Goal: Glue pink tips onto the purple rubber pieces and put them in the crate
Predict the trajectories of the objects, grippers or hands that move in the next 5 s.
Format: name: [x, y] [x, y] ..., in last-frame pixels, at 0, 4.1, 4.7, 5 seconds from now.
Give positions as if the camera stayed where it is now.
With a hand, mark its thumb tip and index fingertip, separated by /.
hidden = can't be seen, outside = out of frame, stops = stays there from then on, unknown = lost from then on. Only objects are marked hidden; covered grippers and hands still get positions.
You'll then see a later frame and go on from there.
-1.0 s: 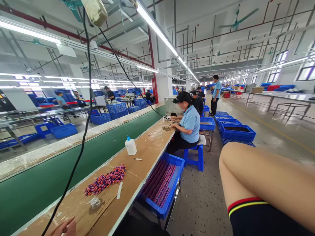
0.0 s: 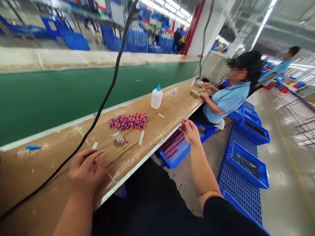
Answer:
small pink tip: hidden [62, 217] [108, 146] [101, 146]
purple rubber piece: hidden [121, 133] [125, 133] [107, 139]
left hand: [102, 153]/[102, 153] [86, 159]/[85, 155] [110, 144]/[111, 144] [102, 143]/[105, 145]
right hand: [187, 121]/[185, 121] [124, 132]/[124, 135] [128, 132]/[127, 134] [108, 137]/[107, 139]

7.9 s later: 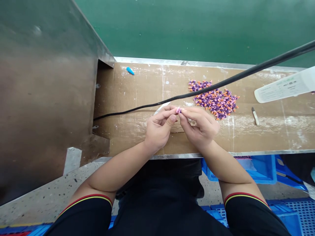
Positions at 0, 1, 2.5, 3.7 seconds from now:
left hand: [176, 117]/[179, 111] [177, 114]/[173, 112] [183, 115]/[172, 115] [180, 116]/[172, 114]
right hand: [181, 113]/[179, 115] [178, 113]/[176, 114] [230, 159]/[232, 159] [233, 155]/[235, 157]

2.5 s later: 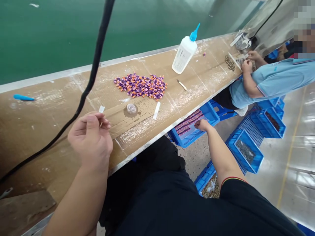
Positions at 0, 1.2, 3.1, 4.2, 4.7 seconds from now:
left hand: [93, 113]/[98, 119] [99, 116]/[102, 120] unknown

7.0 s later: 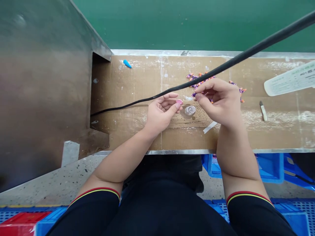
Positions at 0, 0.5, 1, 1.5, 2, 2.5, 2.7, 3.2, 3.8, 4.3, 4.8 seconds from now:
small pink tip: [179, 102] [179, 100] [179, 103] [175, 101] [173, 105] [174, 107] [175, 107] [176, 108] [178, 104] [175, 106] [175, 105]
purple rubber piece: [194, 95] [188, 95] [186, 98] [183, 101] [179, 108] [178, 107] [178, 107] [179, 108] [180, 104] [179, 107] [177, 107]
left hand: [185, 103]/[179, 99] [183, 101]/[180, 100] [184, 103]/[178, 102] [177, 103]/[175, 103] [173, 108]/[172, 108] [174, 109]/[173, 108] [174, 111]/[173, 109] [177, 112]/[175, 111] [179, 119]/[179, 100] [173, 110]/[173, 101] [174, 108]/[173, 105]
right hand: [194, 95]/[194, 97] [188, 95]/[188, 95] [189, 98]/[187, 97] [186, 102]/[183, 104] [177, 111]/[177, 111] [178, 110]/[179, 110] [177, 110]/[179, 111] [178, 110]/[179, 112] [181, 107]/[180, 108] [177, 109]/[179, 112] [176, 110]/[179, 114]

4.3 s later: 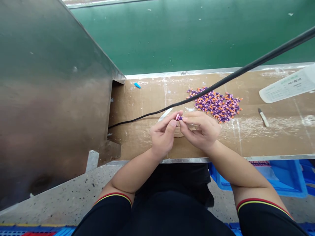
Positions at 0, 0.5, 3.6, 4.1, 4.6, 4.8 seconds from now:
small pink tip: hidden hidden hidden hidden [98, 199] [170, 162]
purple rubber piece: hidden hidden hidden hidden [209, 92] [207, 98]
right hand: [179, 120]/[181, 122] [179, 120]/[181, 124] [201, 100]/[197, 102] [186, 97]/[185, 99] [209, 94]/[206, 93] [205, 100]/[208, 100]

